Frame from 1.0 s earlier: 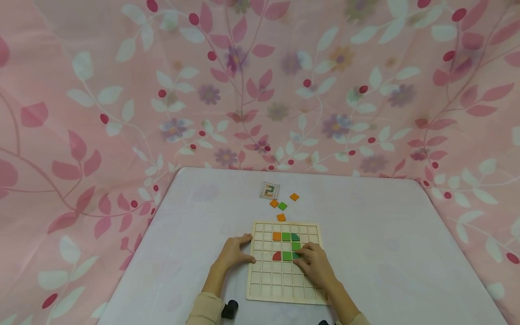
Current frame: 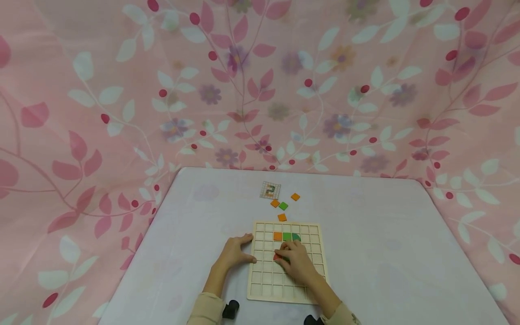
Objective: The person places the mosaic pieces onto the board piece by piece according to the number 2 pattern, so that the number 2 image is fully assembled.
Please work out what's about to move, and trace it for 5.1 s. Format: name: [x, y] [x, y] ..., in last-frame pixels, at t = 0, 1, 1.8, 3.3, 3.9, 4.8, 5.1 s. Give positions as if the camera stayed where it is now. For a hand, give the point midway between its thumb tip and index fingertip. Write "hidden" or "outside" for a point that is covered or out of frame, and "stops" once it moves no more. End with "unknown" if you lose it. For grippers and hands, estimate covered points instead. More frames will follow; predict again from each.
right hand: [273, 258] [280, 252] [278, 256] [293, 205] [279, 212] [284, 217] [284, 223]

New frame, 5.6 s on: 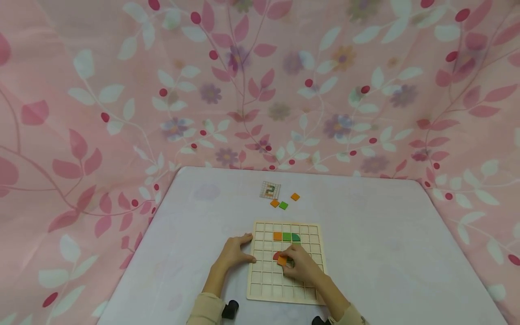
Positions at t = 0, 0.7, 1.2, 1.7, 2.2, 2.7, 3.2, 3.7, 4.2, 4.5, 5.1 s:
right hand: [280, 262] [279, 263] [279, 261] [279, 262] [275, 262] [270, 264] [270, 266] [272, 272] [267, 269] [269, 268] [274, 268]

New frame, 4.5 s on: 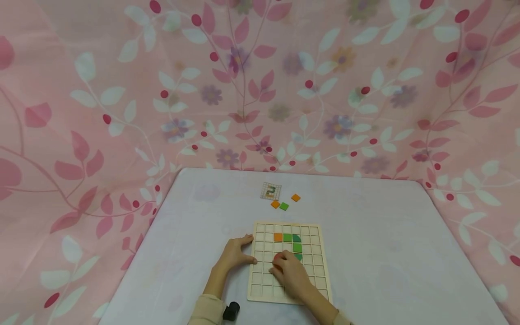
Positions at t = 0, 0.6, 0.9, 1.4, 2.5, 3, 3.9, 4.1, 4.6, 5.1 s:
right hand: [269, 269] [275, 269] [278, 270] [294, 227] [282, 207] [290, 206] [284, 251] [276, 267] stops

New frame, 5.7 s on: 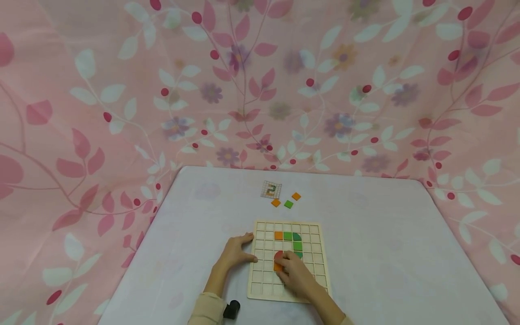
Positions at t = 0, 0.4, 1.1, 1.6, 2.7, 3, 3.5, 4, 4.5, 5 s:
orange square tile: [278, 266] [280, 268] [278, 277] stops
green square tile: [288, 204] [288, 204] [288, 204] [288, 204] [288, 204] [288, 205] [284, 218] [281, 250] [278, 264] [278, 265]
right hand: [274, 268] [277, 271] [274, 281] [274, 274] [287, 207] [288, 207] [283, 220] [279, 251] [276, 265] [274, 267]

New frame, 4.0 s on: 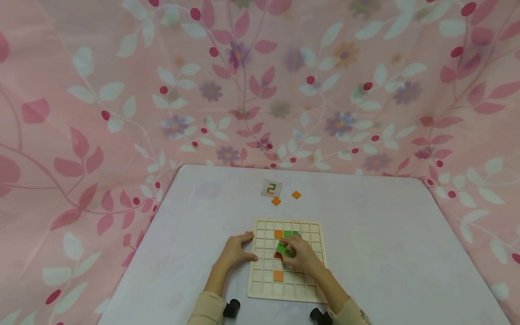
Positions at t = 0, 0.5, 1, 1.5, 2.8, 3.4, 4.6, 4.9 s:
green square tile: [281, 249] [278, 263] stops
right hand: [280, 250] [276, 264] [274, 266] [275, 268] [273, 263] [274, 260] [274, 204] [277, 205]

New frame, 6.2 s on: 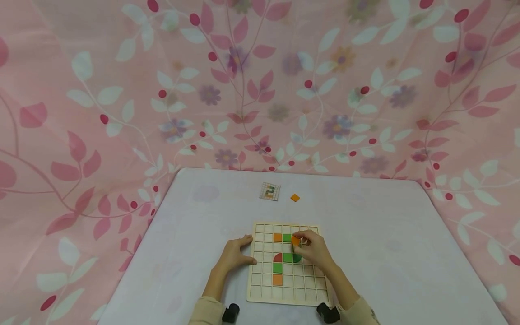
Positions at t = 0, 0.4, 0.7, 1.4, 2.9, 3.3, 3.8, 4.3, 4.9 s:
orange square tile: [297, 240] [293, 270] [290, 282] [290, 280] hidden hidden [287, 280] stops
right hand: [294, 244] [289, 271] [285, 283] [280, 287] [276, 283] [280, 282] [282, 281] [298, 228] [293, 199]

